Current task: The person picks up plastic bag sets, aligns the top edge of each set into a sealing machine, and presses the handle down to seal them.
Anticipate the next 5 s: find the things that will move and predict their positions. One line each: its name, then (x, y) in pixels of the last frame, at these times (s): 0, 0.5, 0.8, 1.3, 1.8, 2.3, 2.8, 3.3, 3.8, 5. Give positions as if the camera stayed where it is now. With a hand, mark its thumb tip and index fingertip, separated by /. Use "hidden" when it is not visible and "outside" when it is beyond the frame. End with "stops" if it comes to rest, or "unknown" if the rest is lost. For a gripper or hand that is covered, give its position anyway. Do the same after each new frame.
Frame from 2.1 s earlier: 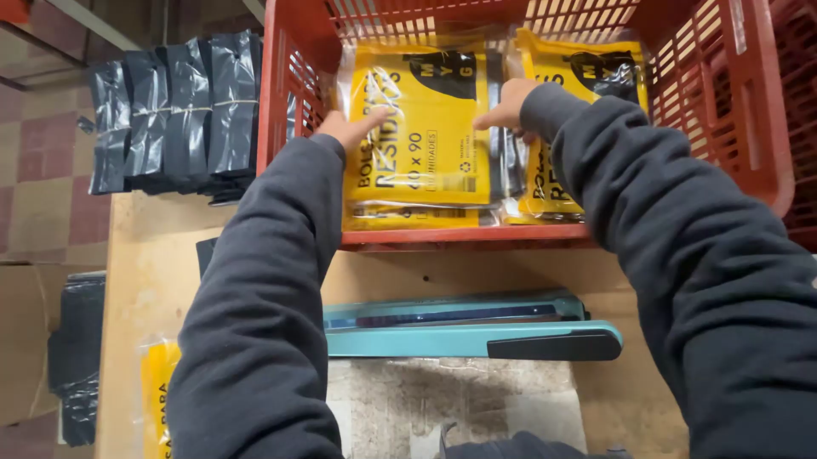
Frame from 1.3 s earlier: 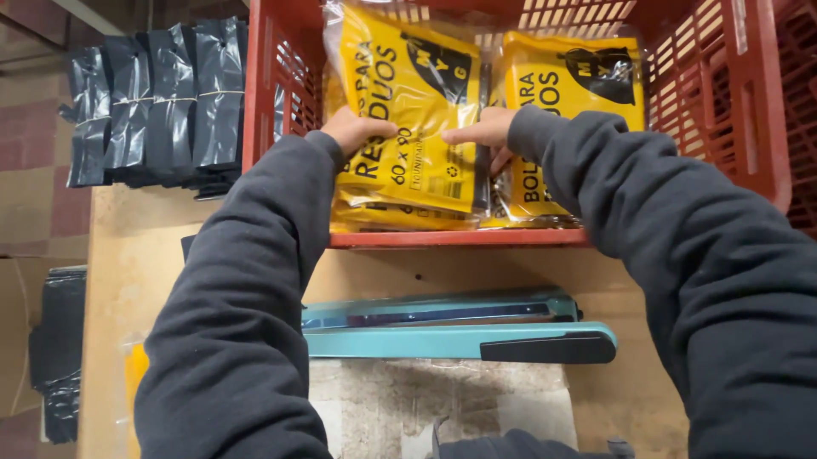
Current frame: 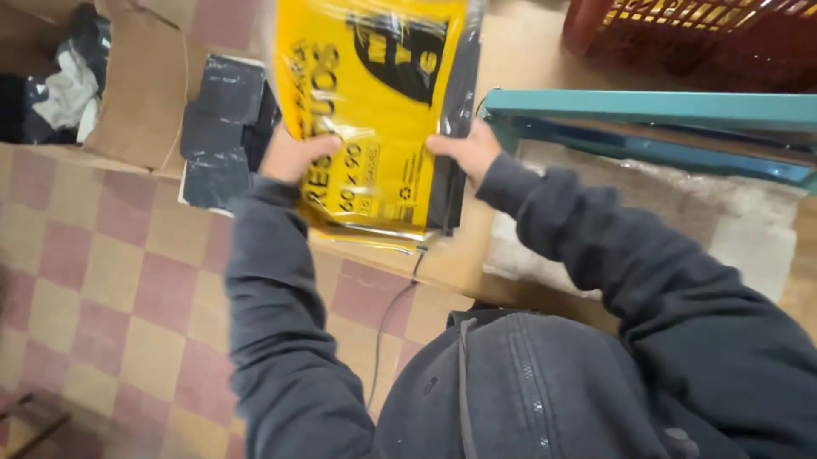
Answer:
stack of yellow bag packs: (377, 115) (395, 158) (395, 150) (393, 148) (325, 72) stops
left hand: (346, 144)/(326, 100) (367, 173)/(334, 151) (372, 172)/(331, 151) (350, 130)/(337, 141) (359, 63)/(334, 58) outside outside outside outside outside
right hand: (420, 144)/(429, 126) (439, 182)/(462, 150) (441, 188)/(461, 145) (440, 199)/(450, 152) (527, 169)/(512, 134) outside outside outside outside outside

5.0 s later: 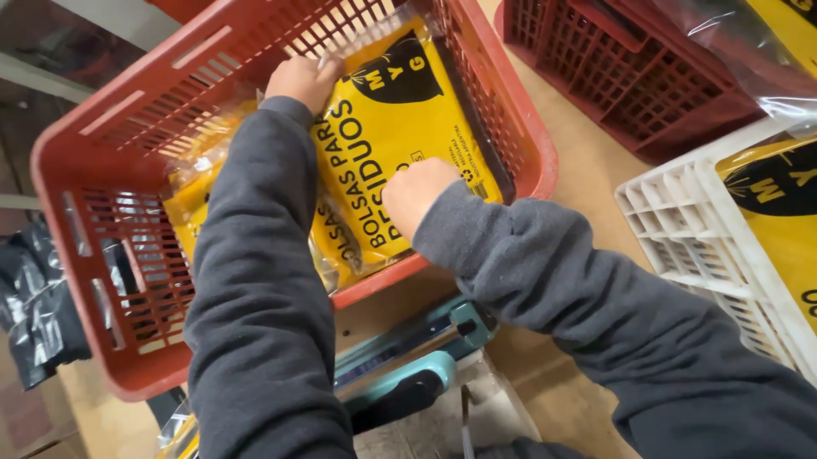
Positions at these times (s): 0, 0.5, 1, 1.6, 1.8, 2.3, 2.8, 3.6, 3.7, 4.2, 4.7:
stack of yellow bag packs: (398, 143) (408, 151) (382, 141) (335, 354) outside outside (108, 444) (170, 374) (164, 369) (152, 396) (152, 396)
yellow bag pack: hidden hidden hidden hidden hidden hidden hidden hidden hidden (209, 324) (49, 406)
left hand: (340, 59)/(324, 91) (356, 75)/(346, 94) (324, 55)/(318, 80) (202, 333)/(177, 348) outside outside (18, 408)/(42, 399) (146, 374)/(138, 376) (156, 370)/(148, 368) (175, 349)/(175, 346) (43, 386)/(55, 389)
right hand: (399, 203)/(410, 210) (395, 205)/(402, 215) (394, 205)/(408, 188) (374, 325)/(411, 284) outside/(316, 424) outside (190, 428)/(204, 391) (244, 363)/(251, 331) (236, 367)/(245, 337) outside/(191, 436) outside

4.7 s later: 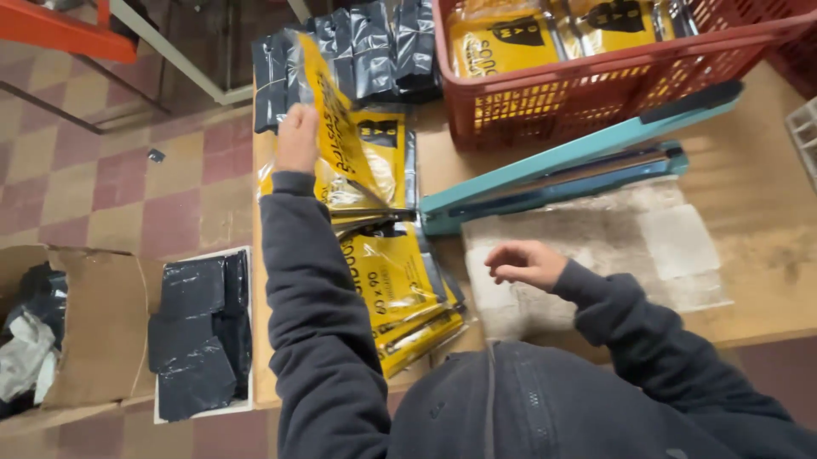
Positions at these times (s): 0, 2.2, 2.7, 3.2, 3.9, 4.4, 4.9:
yellow bag pack: (334, 121) (664, 289) (664, 289) (664, 289) (595, 279) (595, 283) (594, 291)
right hand: (494, 271)/(486, 264) outside outside (718, 230)/(723, 218) (636, 175)/(642, 171) (654, 175)/(656, 171) (634, 116)/(648, 109)

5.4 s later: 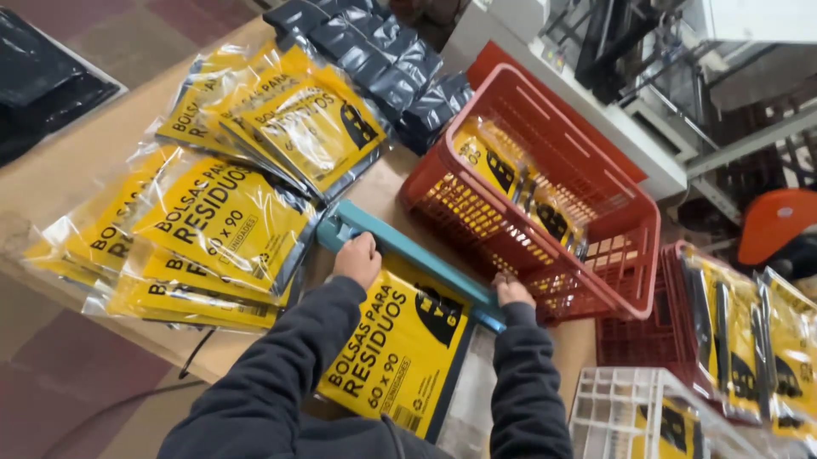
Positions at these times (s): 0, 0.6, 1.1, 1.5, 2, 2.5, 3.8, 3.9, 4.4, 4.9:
yellow bag pack: (398, 347) (394, 349) (394, 349) (394, 349) (440, 335) (451, 349) (567, 443) stops
yellow bag pack: (319, 128) (319, 128) (314, 134) (305, 131) (296, 226) (300, 229) (415, 350) (415, 348) (423, 343) (422, 348)
teal heat sealer with handle: (421, 268) (425, 269) (412, 270) (426, 272) (531, 284) (531, 284) (531, 284) (531, 284) (531, 284) (471, 283)
left hand: (376, 254)/(369, 254) (233, 188)/(203, 179) (298, 185)/(307, 175) (290, 172)/(293, 167) (266, 229)/(242, 213) (246, 180)/(220, 178) (377, 276)/(362, 274) (374, 266)/(363, 266) (376, 262)/(367, 262) (381, 263)/(371, 266)
right hand: (496, 275)/(496, 278) (497, 276)/(500, 288) (489, 275)/(493, 285) (499, 279)/(498, 281) (472, 325)/(487, 345) (470, 351)/(477, 355) (459, 319)/(459, 322) (464, 311)/(462, 317) (481, 309)/(486, 317) (502, 274)/(502, 279)

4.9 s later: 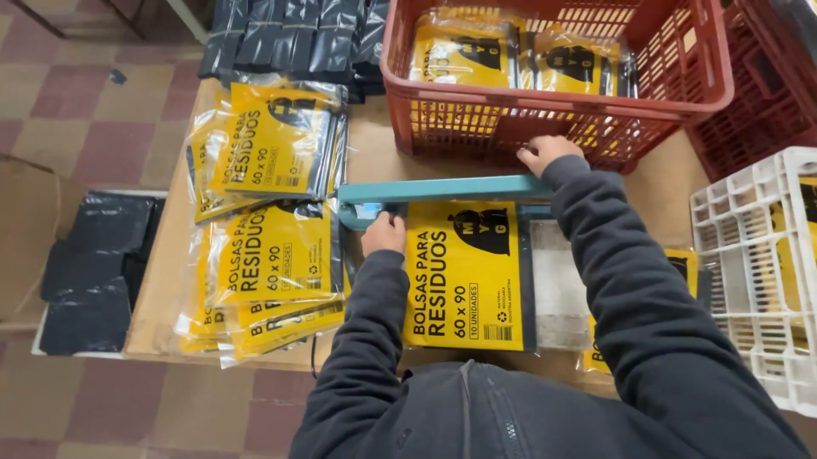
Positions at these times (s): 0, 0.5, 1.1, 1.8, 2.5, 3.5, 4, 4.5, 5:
yellow bag pack: (470, 274) (470, 279) (470, 279) (470, 279) (483, 277) (661, 280) stops
yellow bag pack: (278, 138) (278, 138) (286, 142) (280, 268) (316, 271) (305, 242) (463, 277) (476, 267) (477, 263)
teal heat sealer with handle: (470, 191) (460, 198) (466, 195) (464, 199) (501, 179) (501, 179) (501, 179) (501, 179) (482, 174)
left hand: (397, 217)/(394, 225) (340, 211)/(335, 210) (305, 188)/(304, 189) (317, 314)/(315, 301) (270, 256)/(240, 272) (284, 236)/(286, 245) (388, 245)/(383, 244) (408, 218)/(403, 216) (413, 211)/(406, 214)
right hand: (519, 151)/(527, 153) (523, 165)/(534, 165) (524, 164)/(533, 170) (520, 155)/(528, 158) (510, 261)/(531, 256) (437, 268)/(442, 235) (500, 248)/(512, 239) (528, 199)/(537, 200) (522, 132)/(543, 137)

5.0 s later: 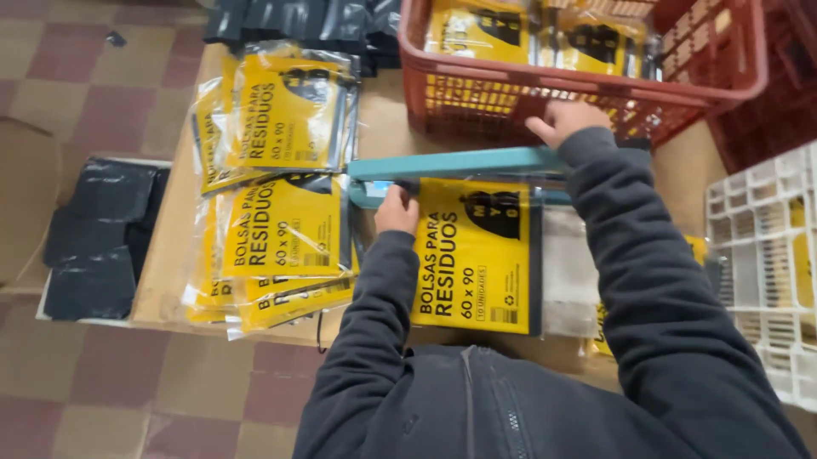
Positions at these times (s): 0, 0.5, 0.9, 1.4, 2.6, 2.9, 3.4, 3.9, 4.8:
yellow bag pack: (476, 255) (481, 263) (481, 263) (481, 263) (646, 275) (678, 267) stops
yellow bag pack: (291, 111) (293, 109) (288, 106) (270, 119) (504, 266) (487, 263) (480, 264) (491, 257) (489, 264)
teal heat sealer with handle: (485, 166) (475, 181) (475, 176) (481, 180) (504, 159) (504, 159) (504, 159) (504, 159) (468, 186)
left hand: (413, 200)/(406, 203) (302, 178)/(302, 165) (310, 163)/(312, 155) (251, 158)/(246, 150) (521, 329)/(522, 314) (444, 263)/(433, 244) (412, 203)/(406, 206) (421, 198)/(416, 202) (303, 217)/(290, 210)
right hand: (529, 122)/(551, 128) (533, 147)/(547, 154) (531, 143)/(544, 149) (529, 134)/(542, 140) (667, 271)/(688, 275) (568, 231)/(578, 221) (536, 194)/(548, 188) (546, 124)/(561, 131) (545, 146)/(560, 160)

